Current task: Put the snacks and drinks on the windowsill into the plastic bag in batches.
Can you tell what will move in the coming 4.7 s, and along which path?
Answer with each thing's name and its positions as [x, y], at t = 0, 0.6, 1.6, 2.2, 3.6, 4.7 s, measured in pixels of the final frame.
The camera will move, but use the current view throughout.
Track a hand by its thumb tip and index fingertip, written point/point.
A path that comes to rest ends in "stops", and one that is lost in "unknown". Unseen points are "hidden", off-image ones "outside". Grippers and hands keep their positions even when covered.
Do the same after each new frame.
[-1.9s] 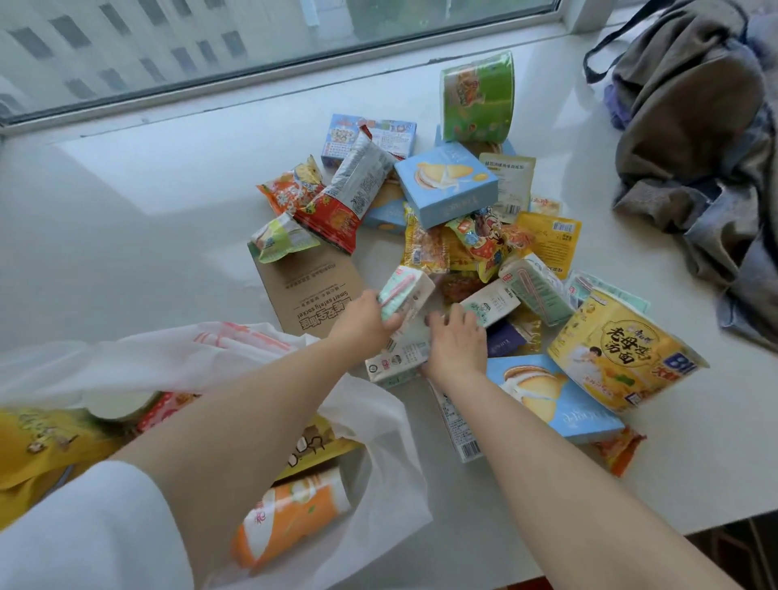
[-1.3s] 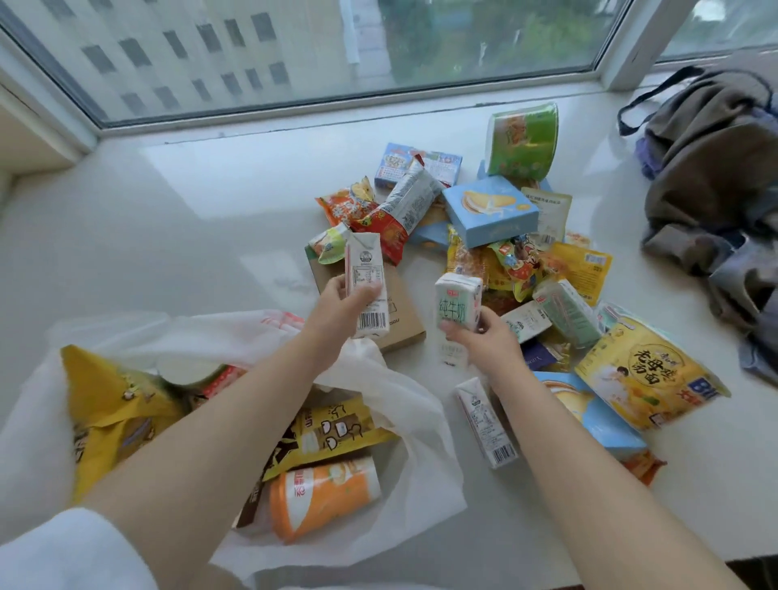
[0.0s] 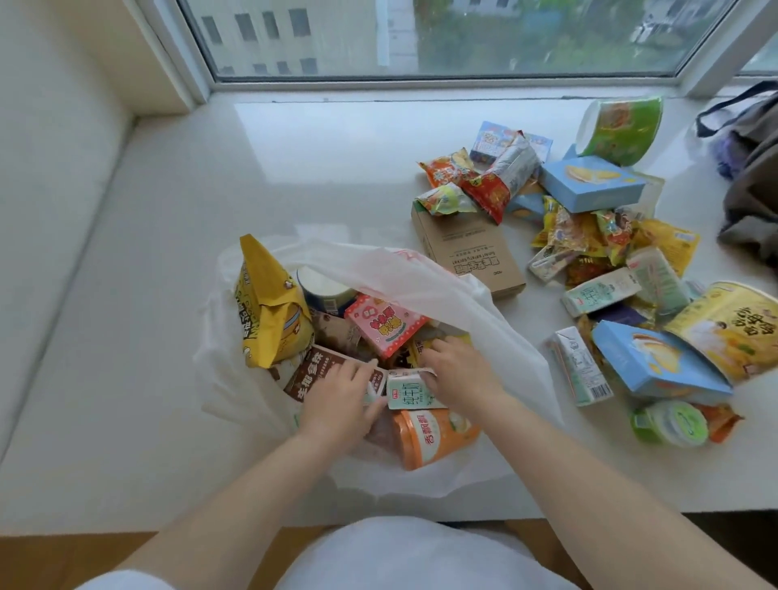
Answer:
white plastic bag: [377, 365] [377, 365] [377, 365] [377, 365] [377, 365] [381, 347]
white and green milk carton: [362, 397] [332, 412] stops
white and green milk carton: [580, 365] [580, 365] [590, 341] [387, 368] [384, 370] [382, 418]
light blue cake box: [660, 361] [660, 361] [648, 306] [511, 286] [437, 326] [451, 370]
left hand: [390, 387]/[375, 347] [598, 336]/[584, 308] [594, 332]/[571, 328] [389, 352]/[345, 337] [384, 343]/[370, 317] [526, 387]/[524, 396]
right hand: [419, 363]/[421, 359] [621, 371]/[634, 339] [673, 320]/[687, 302] [526, 306]/[550, 272] [426, 358]/[417, 321] [552, 290]/[528, 310]

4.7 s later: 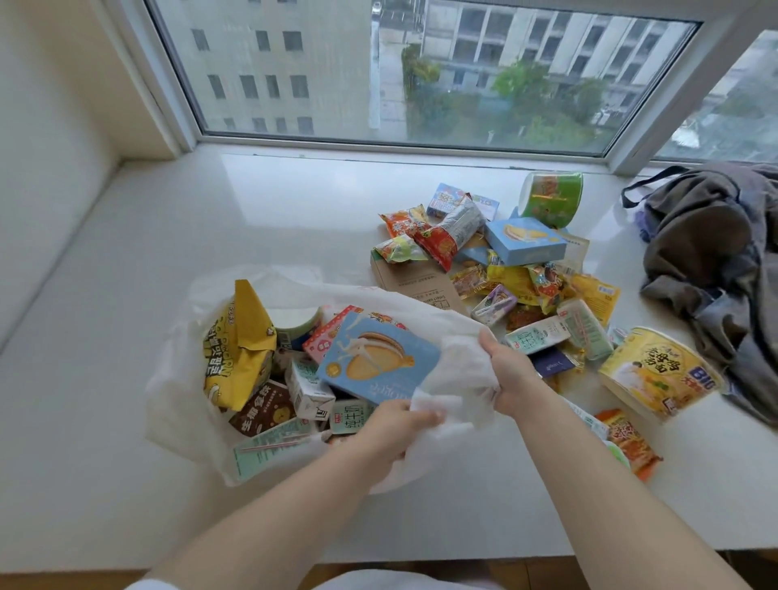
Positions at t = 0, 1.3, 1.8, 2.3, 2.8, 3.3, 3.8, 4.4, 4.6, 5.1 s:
white plastic bag: [322, 377] [367, 420] [323, 429] [350, 421] [371, 400] [372, 394] [367, 396] [398, 384] [387, 340] [387, 340]
left hand: [445, 415]/[444, 424] [416, 346]/[419, 316] [247, 464]/[162, 473] [252, 443]/[259, 445] [236, 418]/[170, 406] [223, 318]/[232, 322] [334, 294]/[334, 302] [389, 257]/[393, 248] [447, 254]/[452, 251] [474, 292]/[472, 275]
right hand: [475, 329]/[456, 347] [494, 365]/[508, 363] [395, 392]/[409, 337] [445, 324]/[448, 323] [464, 308]/[475, 315] [463, 298]/[468, 317] [458, 300]/[451, 316] [455, 313]/[455, 318] [495, 302]/[487, 316] [535, 298]/[563, 276]

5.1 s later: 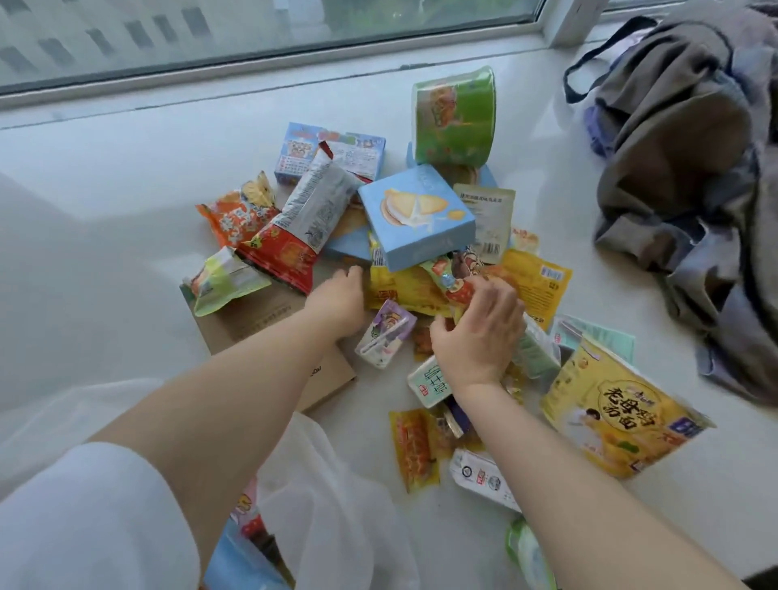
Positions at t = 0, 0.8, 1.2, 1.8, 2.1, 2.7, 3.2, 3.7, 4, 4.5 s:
green and yellow snack packets: [468, 277] [506, 295] [505, 293] [478, 287] [516, 300] [532, 330] [531, 286] [535, 287] [545, 303] [311, 550]
clear orange snack packets: [353, 286] [371, 295] [441, 344] [431, 343] [403, 340] [490, 346] [469, 336] [478, 311] [476, 318] outside
yellow instant noodle cup: [620, 410] [655, 406] [652, 402] [664, 397] [650, 409] [701, 420] [693, 447] stops
left hand: [360, 306]/[356, 276] [377, 274]/[372, 299] [441, 348]/[433, 321] [427, 344]/[423, 334] [405, 341]/[390, 343] [484, 353]/[489, 314] [471, 346]/[445, 322] [491, 310]/[469, 309] [485, 311]/[469, 314] [200, 588]/[195, 556]
right hand: [440, 317]/[475, 278] [480, 302]/[503, 295] [499, 300]/[521, 290] [469, 284]/[500, 260] [511, 301]/[520, 299] [539, 325]/[546, 323] [533, 276]/[545, 262] [541, 277]/[541, 274] [554, 294]/[554, 293] [323, 516]/[320, 508]

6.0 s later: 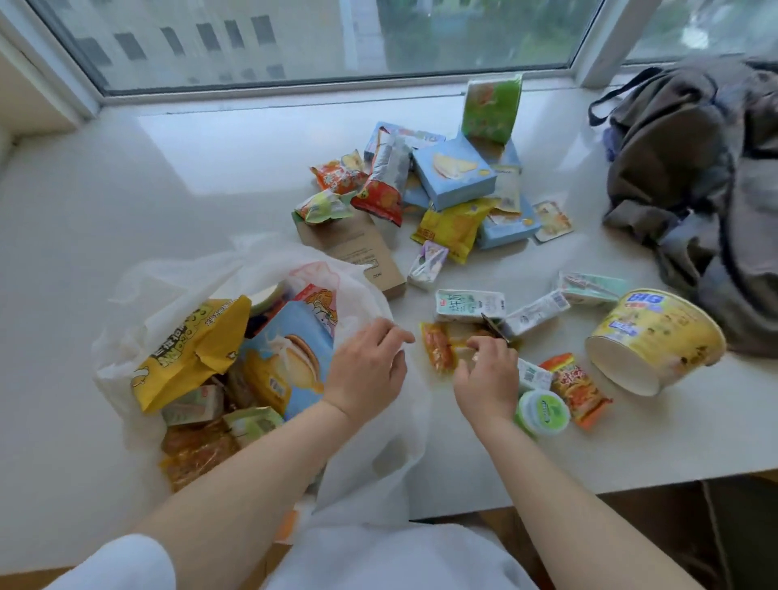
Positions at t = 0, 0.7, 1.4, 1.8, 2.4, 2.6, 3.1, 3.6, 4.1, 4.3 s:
navy and orange snack packets: [484, 335] [474, 338] [473, 341] [472, 339] [441, 251] [438, 254] [441, 262] [442, 263] [442, 263] [453, 260]
small purple and white pack: [427, 264] [427, 264] [427, 264] [427, 264] [429, 257] [430, 254] [432, 248] [431, 252] [430, 253] [445, 250]
orange fries snack bag: [575, 389] [575, 389] [559, 367] [552, 358] [531, 305] [526, 307] [499, 298] [476, 296] [481, 299] [491, 300]
white and green milk carton: [534, 313] [534, 313] [534, 313] [534, 313] [534, 313] [538, 307] [519, 288] [504, 281] [507, 280] [514, 278]
left hand: [401, 350]/[410, 340] [506, 349]/[466, 325] [481, 345]/[461, 330] [478, 341]/[467, 322] [448, 259]/[440, 253] [443, 260]/[430, 256] [444, 269]/[428, 259] [444, 271]/[427, 259] [445, 272]/[413, 239] [457, 271]/[431, 240]
right hand: [466, 360]/[471, 345] [490, 351]/[489, 325] [552, 373]/[563, 347] [543, 359]/[560, 361] [525, 288]/[547, 296] [520, 288]/[544, 291] [493, 296]/[526, 262] [466, 292]/[517, 265] [476, 292]/[514, 251] [488, 291]/[523, 251]

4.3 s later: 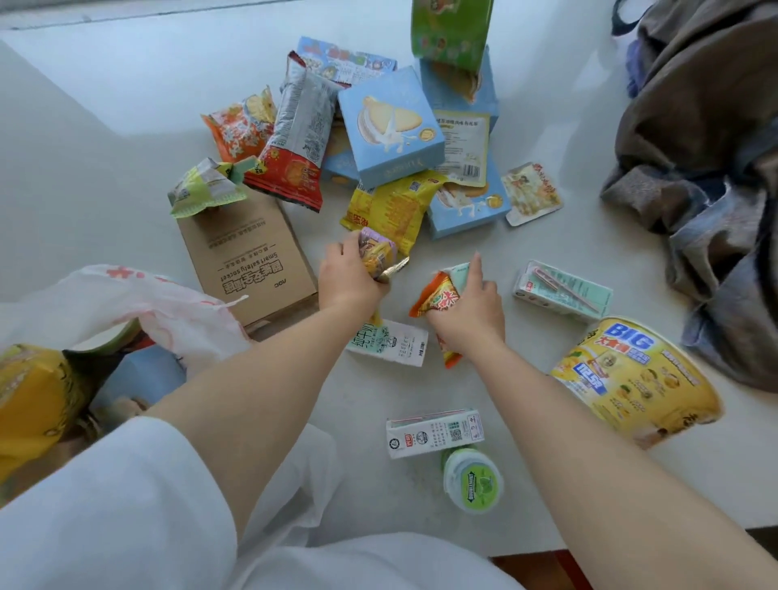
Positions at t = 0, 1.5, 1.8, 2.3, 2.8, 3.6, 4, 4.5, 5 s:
white plastic bag: [128, 383] [128, 383] [128, 383] [150, 390] [134, 387] [128, 387] [208, 375] [221, 390] [231, 402]
navy and orange snack packets: [384, 260] [79, 439] [59, 477] [76, 484] stops
small purple and white pack: [374, 247] [82, 397] [39, 419] [36, 427] [36, 427] [36, 427] [36, 427] hidden hidden
orange fries snack bag: [439, 307] [138, 390] [155, 406] [188, 437] stops
white and green milk carton: [461, 290] hidden hidden [90, 391] stops
left hand: [389, 276]/[357, 231] [87, 420]/[64, 359] [101, 476]/[47, 400] [42, 533]/[19, 526] outside outside outside unknown
right hand: [425, 308]/[479, 249] [107, 411]/[72, 328] [65, 425]/[70, 343] outside/[145, 531] [171, 556]/[157, 540] [14, 534]/[72, 530] [191, 360]/[251, 345] unknown

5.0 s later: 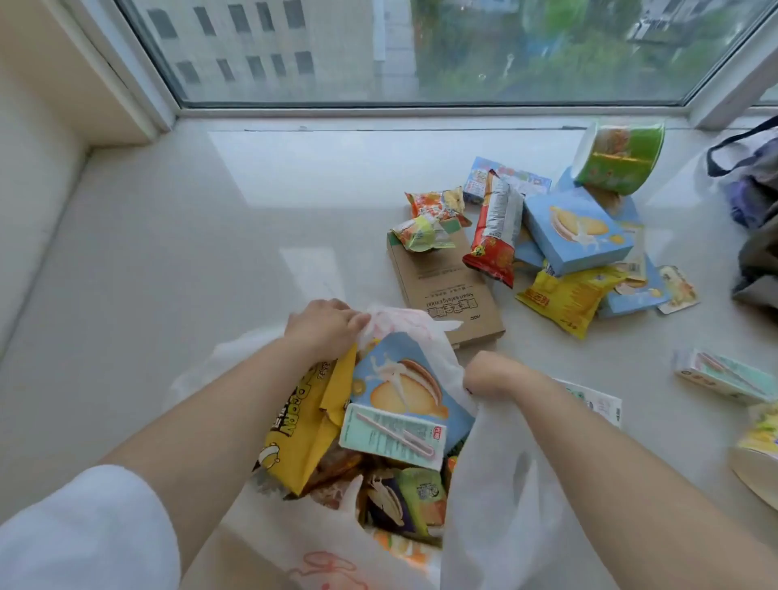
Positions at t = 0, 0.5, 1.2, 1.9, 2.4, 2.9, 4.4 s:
white plastic bag: [383, 456] [391, 415] stops
light green snack packet: [422, 234] [435, 236] [433, 208] [437, 192] [392, 177] [364, 438] [308, 453]
orange and white snack bag: [438, 206] [438, 206] [449, 200] [455, 190] [424, 161] [392, 441] [332, 463]
red and silver snack bag: [495, 229] [494, 226] [511, 220] [509, 213] [499, 200] [447, 371] [387, 406]
left hand: [363, 309]/[361, 316] [418, 254]/[441, 221] [452, 215]/[422, 193] [436, 198]/[439, 179] [416, 192]/[396, 146] [373, 454]/[381, 398] [297, 469]/[315, 400]
right hand: [470, 384]/[477, 392] [483, 223]/[521, 218] [490, 233]/[530, 199] [504, 222]/[530, 191] [484, 212]/[515, 187] [428, 389]/[467, 335] [384, 439]/[382, 375]

